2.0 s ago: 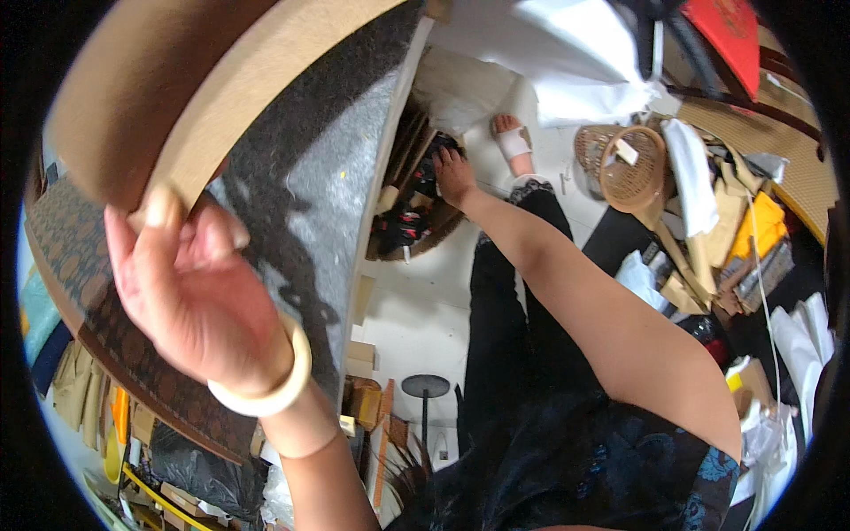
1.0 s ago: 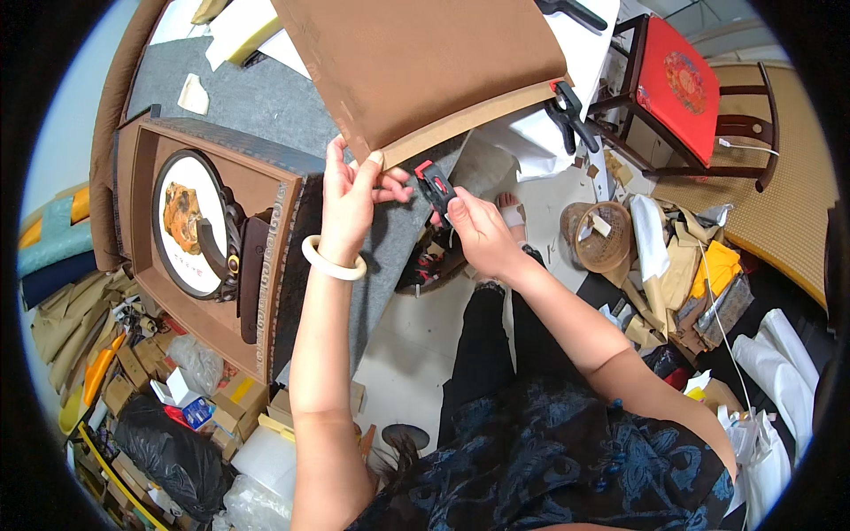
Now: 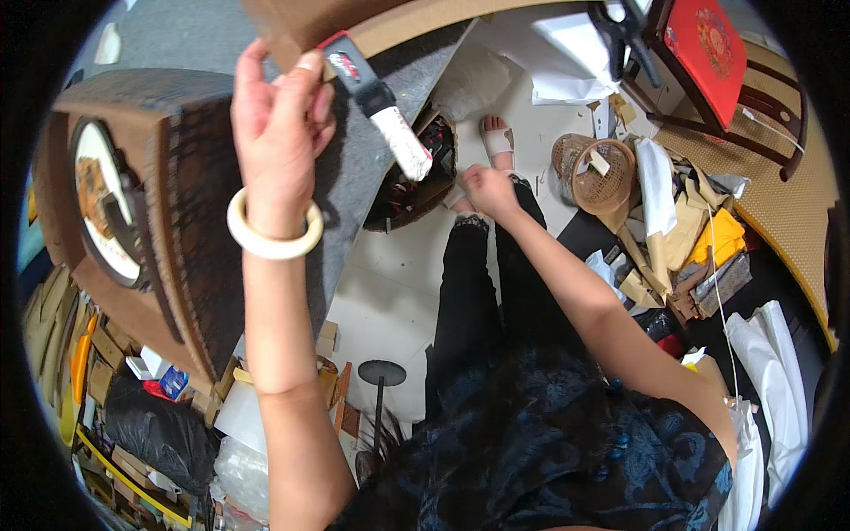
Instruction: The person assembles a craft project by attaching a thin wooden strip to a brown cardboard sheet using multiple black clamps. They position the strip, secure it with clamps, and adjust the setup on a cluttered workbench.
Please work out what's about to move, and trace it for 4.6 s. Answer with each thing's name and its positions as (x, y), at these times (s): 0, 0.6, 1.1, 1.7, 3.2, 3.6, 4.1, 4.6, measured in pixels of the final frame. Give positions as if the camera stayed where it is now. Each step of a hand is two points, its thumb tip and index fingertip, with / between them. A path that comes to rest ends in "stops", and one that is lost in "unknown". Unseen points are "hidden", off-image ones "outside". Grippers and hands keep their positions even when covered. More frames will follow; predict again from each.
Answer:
brown fabric-covered panel: (332, 16) (248, 18) outside outside outside outside stops
thin wooden strip: (445, 11) (340, 38) (471, 21) (471, 21) (468, 15) (477, 10) stops
black clamp with white handle: (372, 98) (372, 98) (372, 98) (372, 98) (372, 98) (372, 98) (372, 98) (380, 80)
black clamp with white handle: hidden (435, 132) (496, 210) (506, 94) (499, 100) (522, 161) (296, 239) (276, 233)
left hand: (313, 60)/(297, 37) (278, 105)/(315, 60) (500, 220)/(479, 181) (352, 99)/(300, 83) (307, 70)/(316, 58) (351, 102)/(360, 90) (295, 227)/(279, 229) (305, 136)/(282, 116)
right hand: (468, 176)/(467, 179) (425, 151)/(427, 143) (509, 218)/(503, 196) (534, 93)/(506, 127) (505, 120)/(487, 124) (494, 181)/(504, 156) (380, 205)/(400, 164) (367, 111)/(416, 98)

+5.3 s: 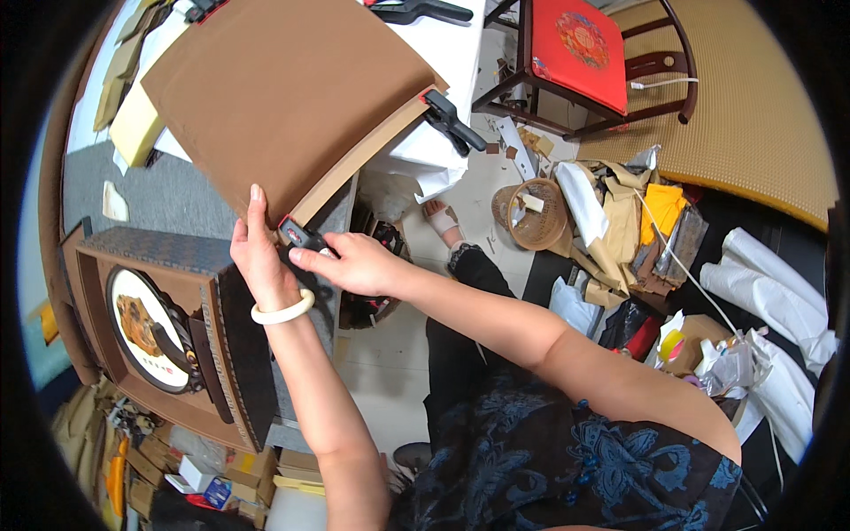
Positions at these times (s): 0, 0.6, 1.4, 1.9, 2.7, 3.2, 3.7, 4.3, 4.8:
brown fabric-covered panel: (286, 100) (305, 90) (310, 75) (297, 90) (286, 106) (287, 90) (298, 125) (305, 134) (308, 130)
thin wooden strip: (356, 157) (354, 156) (354, 162) (349, 171) (174, 322) stops
black clamp with white handle: (300, 236) (397, 253) (437, 37) stops
black clamp with red tips: (450, 122) (450, 122) (440, 117) (473, 143) (443, 217) (443, 80) (427, 99) (428, 104) (426, 107)
left hand: (255, 191)/(261, 193) (248, 202)/(258, 198) (249, 207)/(262, 214) (284, 246)/(262, 241) (223, 391)/(212, 394) (293, 207)/(233, 206) (287, 221)/(248, 205) stops
right hand: (294, 258)/(332, 267) (396, 283)/(412, 259) (426, 123)/(451, 142) (460, 154)/(480, 158) (429, 241)/(441, 227) (423, 115)/(437, 75) (429, 109)/(425, 80) stops

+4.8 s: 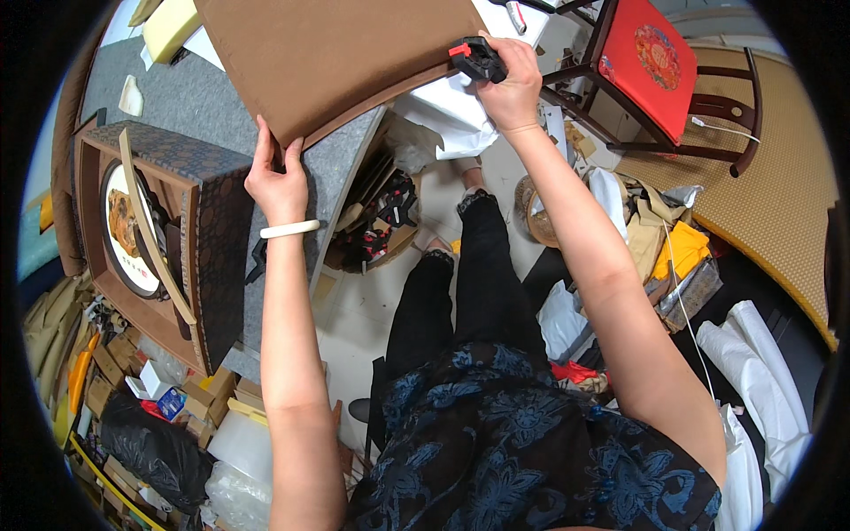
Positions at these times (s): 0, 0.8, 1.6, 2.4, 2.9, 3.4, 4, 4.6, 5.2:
brown fabric-covered panel: (345, 53) outside (323, 12) (354, 41) (362, 38) (340, 22) (340, 6) (338, 9) (332, 9)
black clamp with white handle: (513, 11) (513, 11) (513, 11) (513, 11) (513, 11) (513, 11) (541, 4) (458, 90) (572, 80)
black clamp with red tips: (478, 60) (478, 59) (493, 51) (301, 160) (294, 158) (309, 167) stops
left hand: (296, 139)/(261, 116) (284, 151)/(257, 137) (267, 106)/(267, 105) (262, 50)/(265, 63) (278, 52)/(277, 64) (276, 58)/(274, 70) (260, 59)/(262, 72) (258, 52)/(262, 67) (239, 64)/(249, 72)
right hand: (475, 64)/(480, 39) (473, 77)/(476, 45) (480, 71)/(488, 45) (319, 159)/(331, 200) (311, 159)/(324, 195) (366, 142)/(366, 147) (537, 28)/(554, 23) (483, 85)/(465, 132) (532, 82)/(541, 108)

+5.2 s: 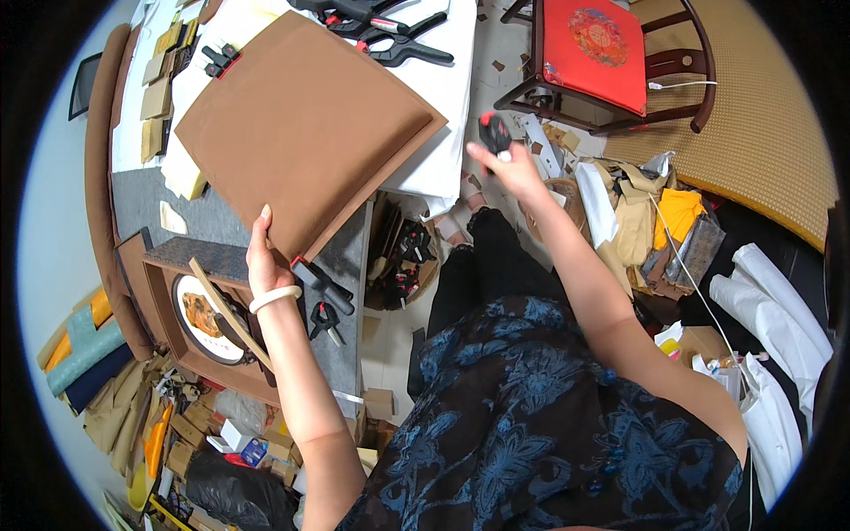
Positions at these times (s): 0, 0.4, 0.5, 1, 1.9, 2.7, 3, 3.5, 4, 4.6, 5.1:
black clamp with white handle: (495, 135) (441, 90) (442, 91) (443, 89) (448, 93) (471, 105) (454, 153) (438, 144) stops
left hand: (265, 209)/(271, 202) (269, 218)/(278, 208) (277, 219)/(285, 212) (400, 154)/(408, 141) (410, 147)/(404, 140) stops
right hand: (464, 152)/(482, 163) (416, 120)/(427, 111) (414, 123)/(427, 114) (417, 120)/(428, 110) (423, 121)/(429, 111) (457, 119)/(454, 123) (461, 149)/(472, 165) (447, 136)/(458, 159) (444, 136)/(457, 157) (444, 149)/(463, 161) (441, 148)/(459, 157)

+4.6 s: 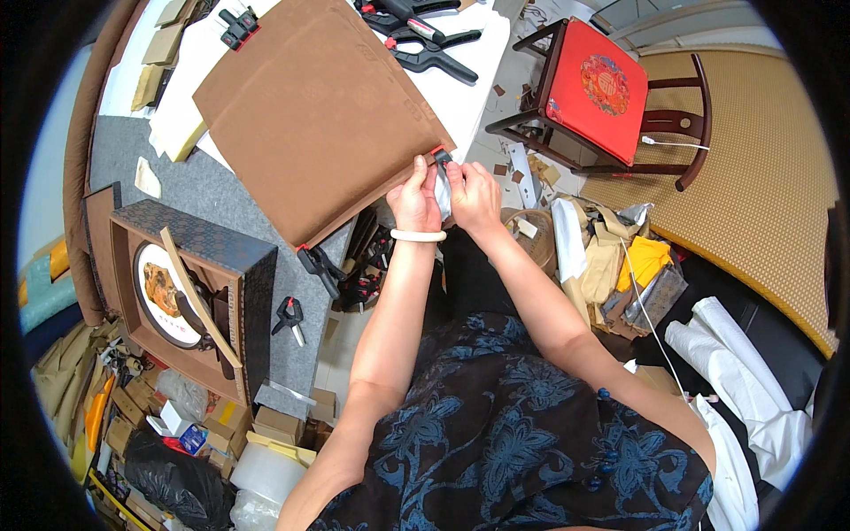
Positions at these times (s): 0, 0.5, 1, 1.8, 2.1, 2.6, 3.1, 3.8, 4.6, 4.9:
black clamp with white handle: (290, 316) (290, 316) (290, 316) (290, 316) (292, 314) (427, 196) (388, 91) (355, 7) (376, 13) (368, 25)
left hand: (418, 158)/(409, 149) (420, 159)/(412, 150) (422, 159)/(414, 150) (370, 309)/(368, 305) (303, 325)/(279, 321) (440, 225)/(404, 199) (447, 97)/(441, 97) (351, 80)/(363, 56) (334, 72)/(350, 64) (335, 78)/(360, 61)
right hand: (446, 165)/(459, 180) (444, 164)/(456, 176) (445, 160)/(453, 169) (468, 242)/(478, 232) (428, 309)/(418, 284) (408, 213)/(399, 185) (430, 56)/(415, 20) (342, 35)/(353, 37) (384, 27)/(393, 17) (379, 42)/(398, 24)

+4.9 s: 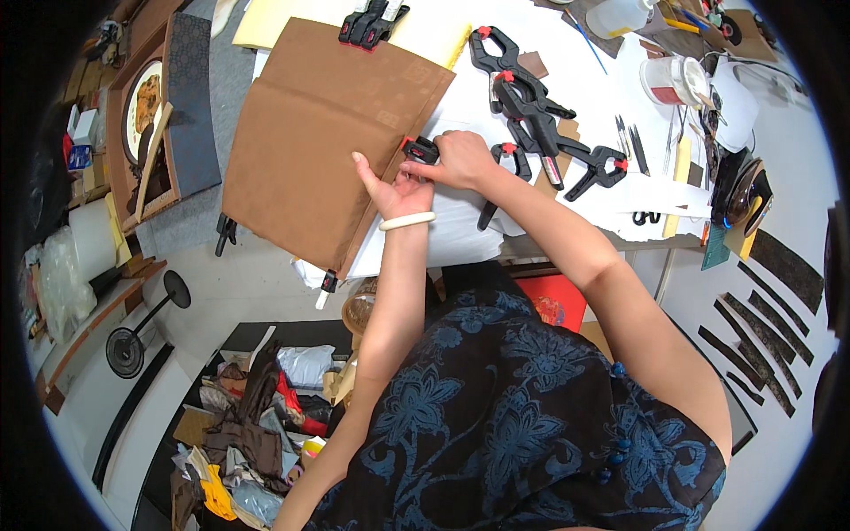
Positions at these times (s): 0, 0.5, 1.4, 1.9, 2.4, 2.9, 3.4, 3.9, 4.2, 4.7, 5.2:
brown fabric-covered panel: (332, 143) (332, 143) (318, 149) (318, 149) (318, 149) (318, 149) (318, 149) (318, 149) (318, 149) (322, 156) (365, 93)
black clamp with white handle: (328, 285) (328, 285) (328, 285) (328, 285) (328, 285) (328, 285) (328, 285) (328, 285) (328, 285) (324, 304) (145, 115)
black clamp with white handle: (421, 150) (415, 147) (427, 155) (427, 155) (427, 155) (427, 155) (427, 155) (427, 155) (427, 155) (427, 155) (331, 228)
black clamp with red tips: (226, 232) (226, 232) (226, 232) (226, 232) (226, 232) (226, 232) (226, 232) (226, 232) (226, 232) (226, 232) outside
small black clamp with red tips: hidden hidden hidden hidden hidden hidden (262, 221) (230, 328) (332, 144) (443, 62) (456, 233)
left hand: (354, 155)/(396, 150) (355, 156)/(394, 148) (409, 225)/(426, 222) (345, 277)/(354, 269) (312, 307)/(313, 302) (297, 351)/(300, 349) (291, 332)/(294, 328) (228, 328)/(220, 316) (240, 264)/(258, 251) (237, 243)/(263, 215) outside/(261, 6)
right hand: (407, 170)/(451, 163) (397, 162)/(441, 164) (456, 125)/(462, 139) (433, 163)/(427, 131) (322, 246)/(338, 246) (275, 255)/(279, 236) (257, 236)/(270, 224) (249, 338)/(236, 316) (332, 166)/(325, 142) (445, 79)/(453, 68) (431, 246)/(437, 238)

